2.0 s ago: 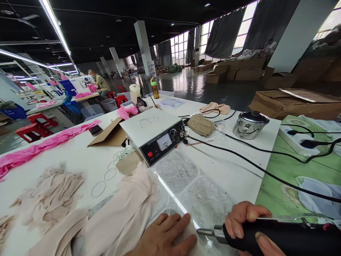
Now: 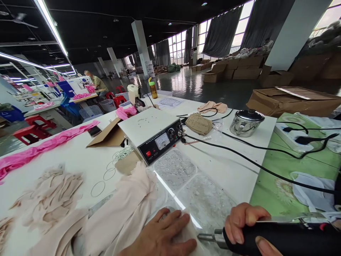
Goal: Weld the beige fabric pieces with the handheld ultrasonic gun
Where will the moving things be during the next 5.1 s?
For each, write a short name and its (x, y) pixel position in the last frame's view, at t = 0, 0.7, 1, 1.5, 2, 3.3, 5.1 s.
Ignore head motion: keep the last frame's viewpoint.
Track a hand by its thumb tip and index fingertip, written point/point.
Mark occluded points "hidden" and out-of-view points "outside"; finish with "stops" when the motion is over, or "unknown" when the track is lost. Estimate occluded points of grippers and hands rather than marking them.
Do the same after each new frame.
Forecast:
black handheld ultrasonic gun: (280, 240) (299, 254) outside (281, 239) (270, 233) (285, 250) hidden
beige fabric piece: (188, 238) (187, 240) (183, 238) (170, 224) (163, 220) (165, 219) (159, 224)
left hand: (190, 255)/(195, 241) outside/(195, 244) (172, 248)/(184, 231) outside/(182, 245) outside/(189, 247) outside/(198, 251) outside/(201, 250)

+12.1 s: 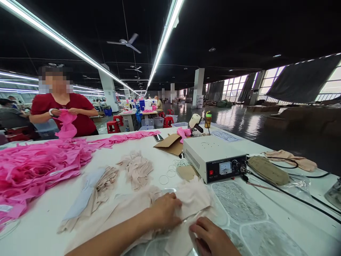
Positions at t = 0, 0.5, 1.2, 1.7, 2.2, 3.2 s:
beige fabric piece: (180, 235) (176, 234) (168, 220) (178, 203) stops
left hand: (179, 221)/(179, 210) (179, 219)/(180, 208) (182, 193)/(182, 187) (170, 213)/(172, 212) (176, 215)/(174, 210) (194, 219)/(184, 204)
right hand: (199, 238)/(189, 237) (200, 242)/(186, 237) (181, 226)/(170, 215) (205, 214)/(196, 202) (202, 202)/(201, 208) (196, 201)/(199, 202)

